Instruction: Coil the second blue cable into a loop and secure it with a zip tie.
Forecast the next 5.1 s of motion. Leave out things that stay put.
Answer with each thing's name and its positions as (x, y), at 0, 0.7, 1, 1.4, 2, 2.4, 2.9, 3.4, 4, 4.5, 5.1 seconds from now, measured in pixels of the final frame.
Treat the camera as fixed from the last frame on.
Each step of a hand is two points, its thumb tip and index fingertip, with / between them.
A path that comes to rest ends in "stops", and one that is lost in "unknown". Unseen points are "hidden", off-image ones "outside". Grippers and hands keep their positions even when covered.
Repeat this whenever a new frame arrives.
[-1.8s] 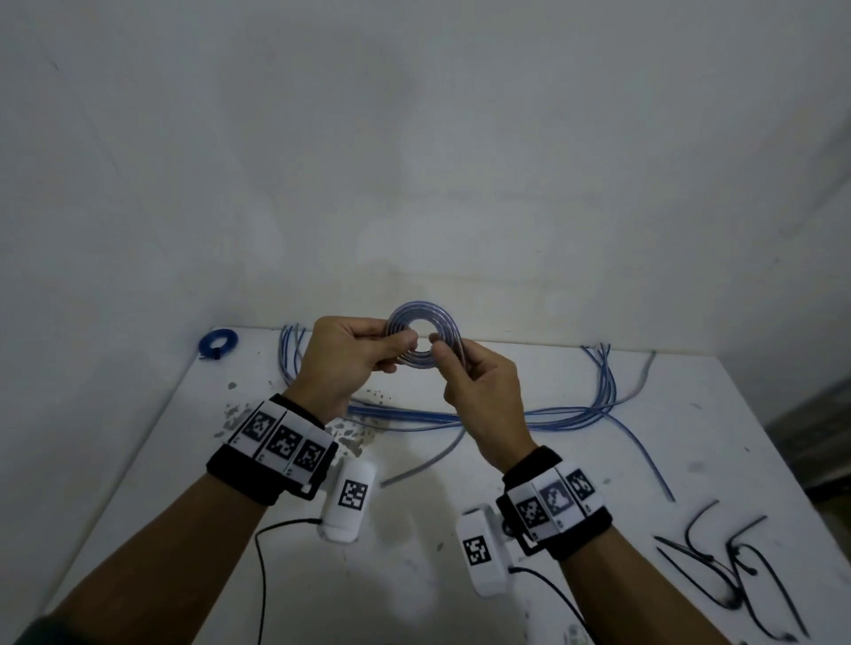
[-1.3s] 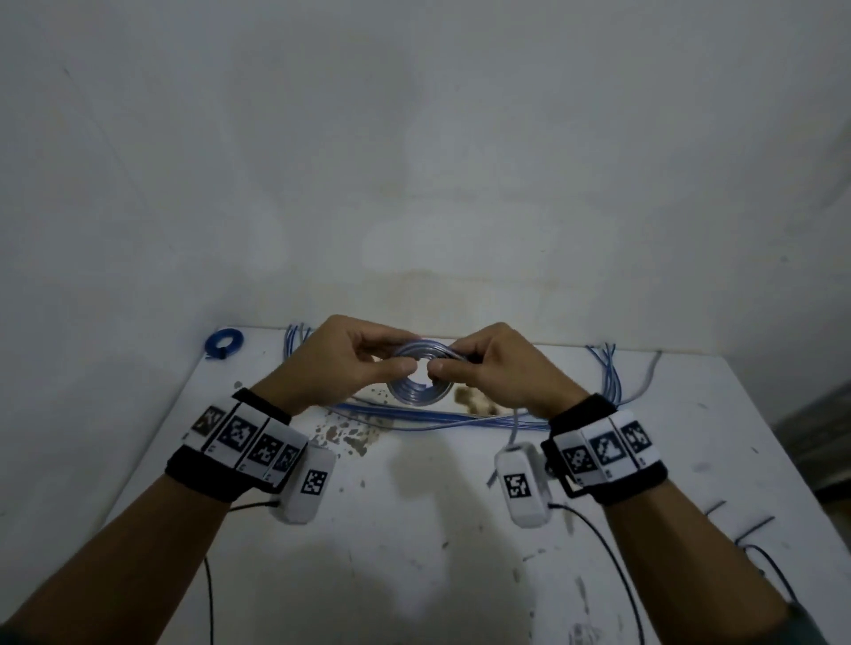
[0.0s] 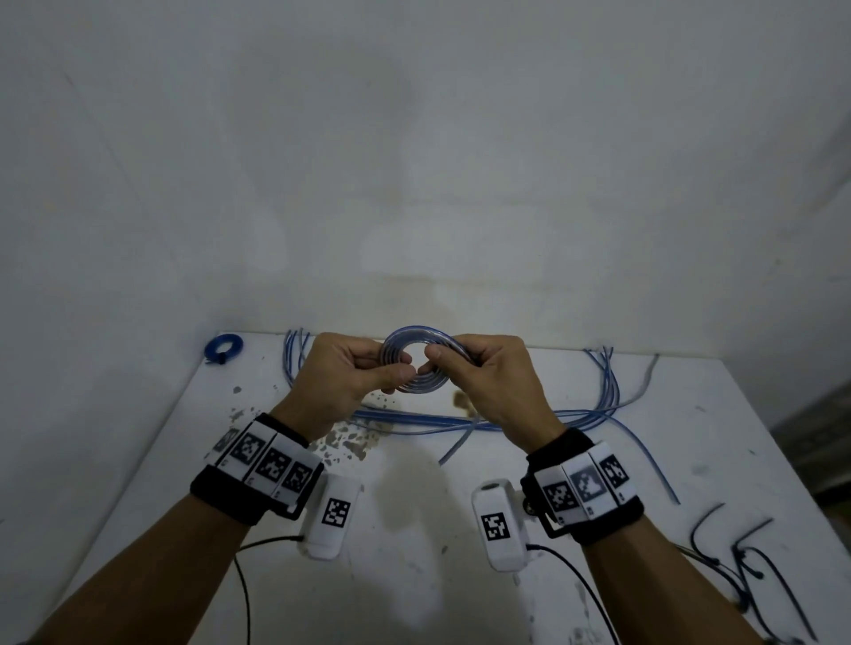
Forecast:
blue cable: (420, 359) (406, 356) (413, 350) (410, 346) (419, 357) (430, 352) (437, 343) (422, 359) (423, 361) (426, 412) (567, 489)
left hand: (407, 370)/(409, 355) (396, 365)/(398, 351) (405, 357)/(406, 348) (400, 361)/(410, 350) (410, 333)/(410, 314) (413, 347)/(415, 331) (413, 349)/(422, 346) (411, 343)/(417, 326) (403, 353)/(411, 345) (429, 390)/(437, 384) (574, 441)/(580, 461)
right hand: (434, 348)/(427, 359) (461, 343)/(445, 332) (449, 350)/(428, 354) (423, 348)/(424, 363) (425, 345)/(425, 347) (437, 339)/(436, 344) (450, 345)/(440, 357) (432, 334)/(433, 343) (446, 359)/(439, 333) (442, 396)/(434, 373) (585, 468)/(578, 437)

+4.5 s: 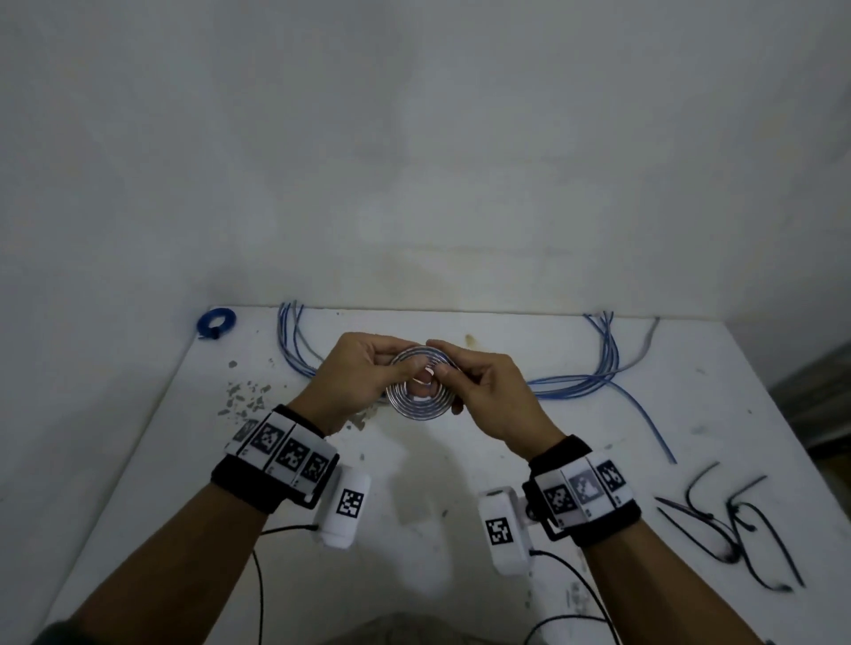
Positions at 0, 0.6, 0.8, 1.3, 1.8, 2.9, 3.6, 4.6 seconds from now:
blue cable: (422, 382) (566, 454) (614, 484) (640, 519) (598, 473) (508, 408) (532, 418) (548, 432)
black zip tie: (693, 540) (693, 540) (693, 540) (692, 534) (673, 488) (542, 412) hidden hidden
left hand: (424, 359)/(432, 354) (573, 407)/(579, 427) (628, 440)/(636, 446) (647, 481)/(653, 489) (601, 435)/(603, 442) (504, 375)/(511, 384) (541, 389)/(536, 385) (545, 410)/(539, 431)
right hand: (438, 366)/(429, 342) (585, 434)/(578, 402) (642, 461)/(639, 435) (713, 555)/(705, 538) (683, 510)/(680, 516) (569, 415)/(573, 425) (546, 404)/(553, 389) (579, 441)/(569, 432)

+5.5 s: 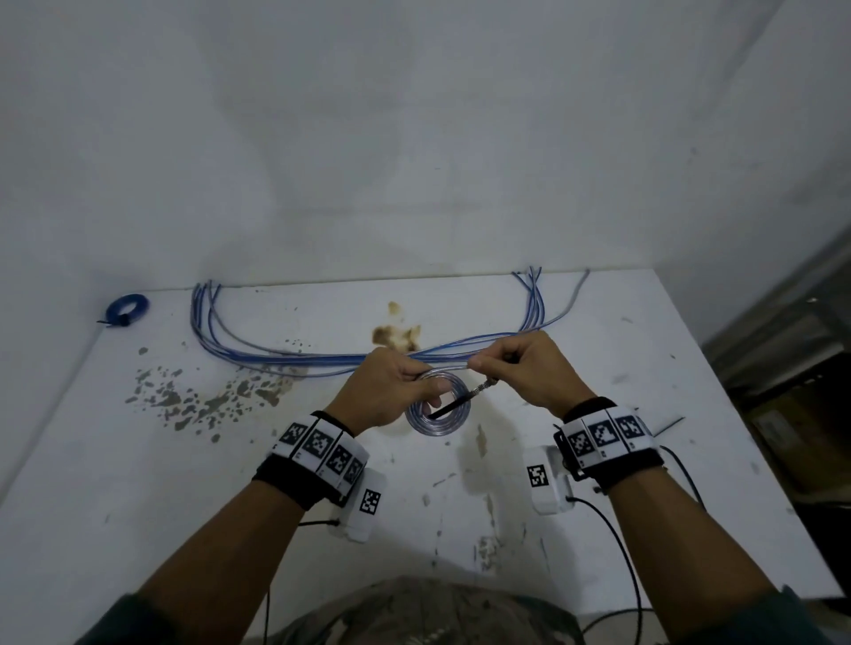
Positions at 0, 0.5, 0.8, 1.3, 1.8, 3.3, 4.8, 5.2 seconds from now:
blue cable: (439, 403) (441, 378) (452, 384) (445, 376) (440, 381) (446, 408) (440, 412) (438, 413)
black zip tie: (459, 400) (459, 399) (465, 399) (461, 392) (457, 395) (462, 418) (456, 423) (448, 423)
left hand: (450, 380)/(441, 399) (446, 355)/(451, 360) (453, 371)/(463, 364) (436, 372)/(441, 362) (433, 384)/(437, 369) (437, 411)/(438, 396) (436, 382)/(446, 392) (437, 386)/(438, 401)
right hand: (470, 360)/(477, 369) (465, 372)/(471, 378) (468, 380)/(481, 378) (467, 365)/(473, 367) (463, 370)/(470, 374) (459, 392)/(467, 387) (450, 395)/(459, 391) (447, 399)/(451, 390)

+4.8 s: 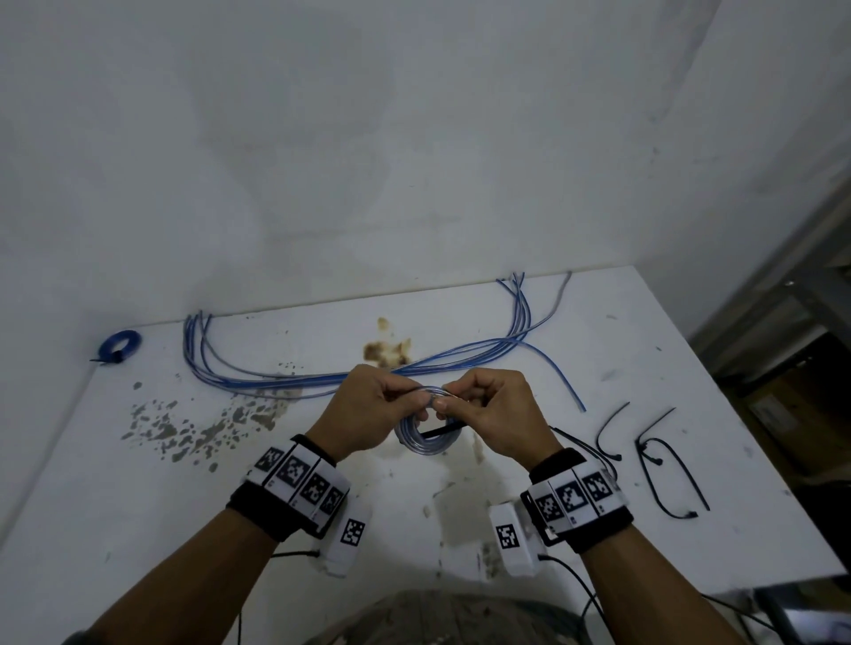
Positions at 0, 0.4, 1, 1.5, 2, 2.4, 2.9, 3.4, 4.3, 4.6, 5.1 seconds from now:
blue cable: (428, 420) (427, 422) (431, 431) (423, 438) (422, 387) (422, 388) (423, 390) (429, 391) (408, 376) (414, 386) (416, 394)
black zip tie: (444, 430) (437, 431) (445, 440) (447, 443) (439, 411) (445, 404) (438, 397) hidden hidden (407, 339) (426, 343)
left hand: (423, 391)/(433, 400) (424, 395)/(426, 410) (433, 408)/(434, 419) (433, 412)/(433, 421) (414, 356)/(426, 359) (411, 356)/(423, 339) (416, 350)/(431, 361) (421, 354)/(430, 365) (396, 348)/(405, 362) (411, 352)/(419, 362) (412, 354)/(427, 354)
right hand: (437, 403)/(445, 398) (434, 407)/(438, 398) (443, 420)/(447, 424) (447, 413)/(437, 403) (447, 391)/(452, 359) (449, 375)/(447, 357) (448, 383)/(457, 374) (455, 449)/(455, 442) (426, 431)/(425, 415) (429, 423)/(427, 412) (441, 375)/(439, 348)

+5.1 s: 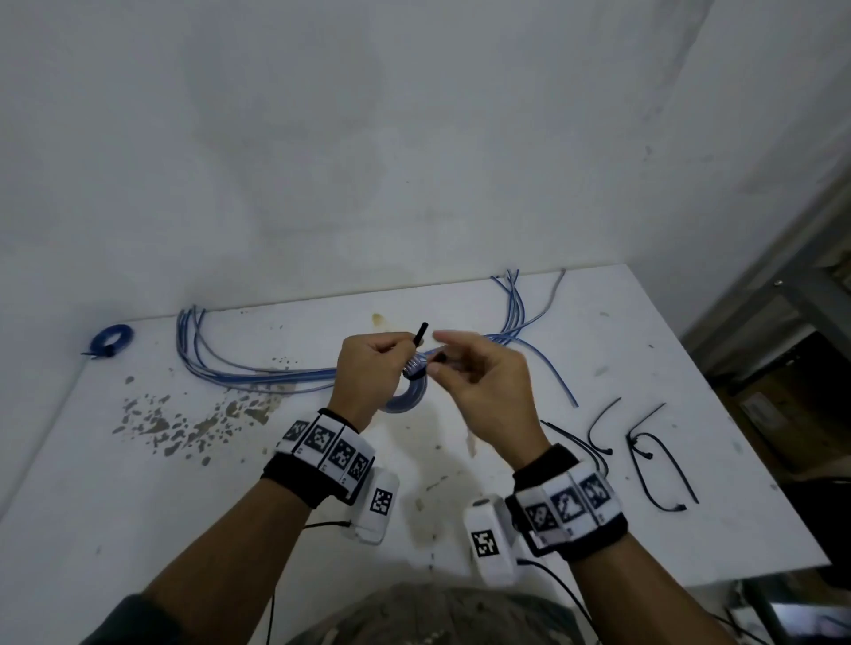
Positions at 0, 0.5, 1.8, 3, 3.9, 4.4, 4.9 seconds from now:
blue cable: (410, 386) (426, 386) (421, 385) (406, 385) (202, 395) (117, 367) (102, 375)
black zip tie: (420, 335) (440, 357) (431, 353) (424, 328) (206, 375) (158, 375) (127, 385)
left hand: (406, 347)/(421, 347) (431, 344)/(443, 355) (420, 344)/(435, 338) (396, 358)/(412, 351) (183, 409)/(177, 400) (90, 374)/(80, 352) (75, 356)/(103, 357)
right hand: (434, 366)/(433, 339) (456, 333)/(447, 327) (442, 322)/(442, 339) (436, 291)/(433, 314) (189, 354)/(192, 365) (133, 365)/(108, 383) (114, 385)/(107, 395)

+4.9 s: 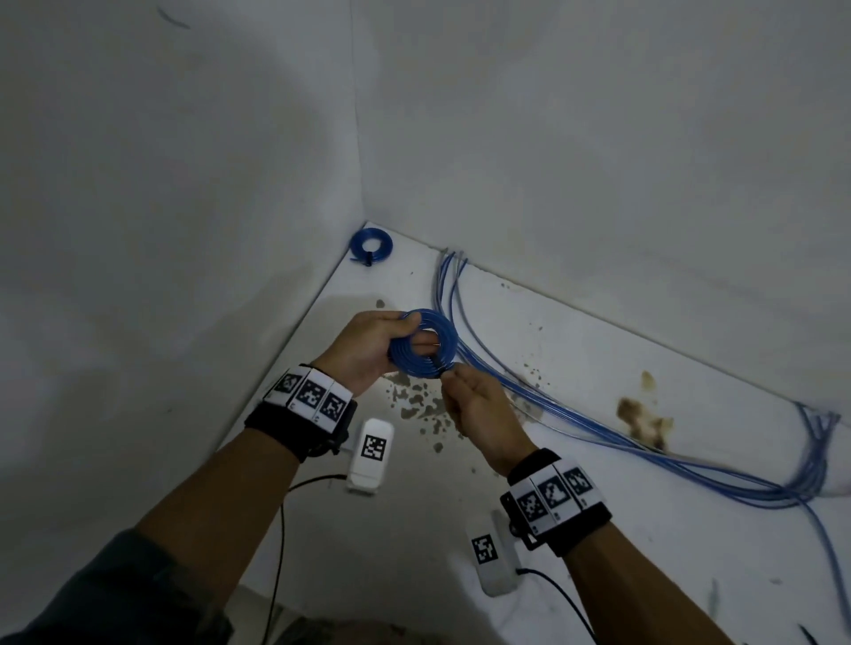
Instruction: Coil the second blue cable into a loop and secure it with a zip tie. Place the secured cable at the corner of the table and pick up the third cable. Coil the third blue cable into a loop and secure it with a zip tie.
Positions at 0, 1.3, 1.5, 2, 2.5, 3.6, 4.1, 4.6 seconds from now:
blue cable: (423, 343) (384, 250) (367, 231) (373, 239) stops
black zip tie: (439, 364) (391, 265) (371, 252) (375, 268) stops
blue cable: (558, 431) (558, 431) (558, 431) (558, 431) (500, 336) outside outside outside
left hand: (418, 318)/(432, 325) (367, 314)/(357, 312) (361, 351)/(352, 328) (365, 349)/(358, 334) (428, 388)/(416, 366) (712, 401)/(733, 394) (730, 549)/(706, 578) (727, 525)/(742, 556)
right hand: (447, 375)/(455, 400) (394, 264)/(378, 274) (374, 248)/(360, 258) (375, 266)/(377, 293) (494, 352)/(498, 354) (668, 445)/(648, 442) (754, 538)/(728, 531) (770, 536)/(745, 525)

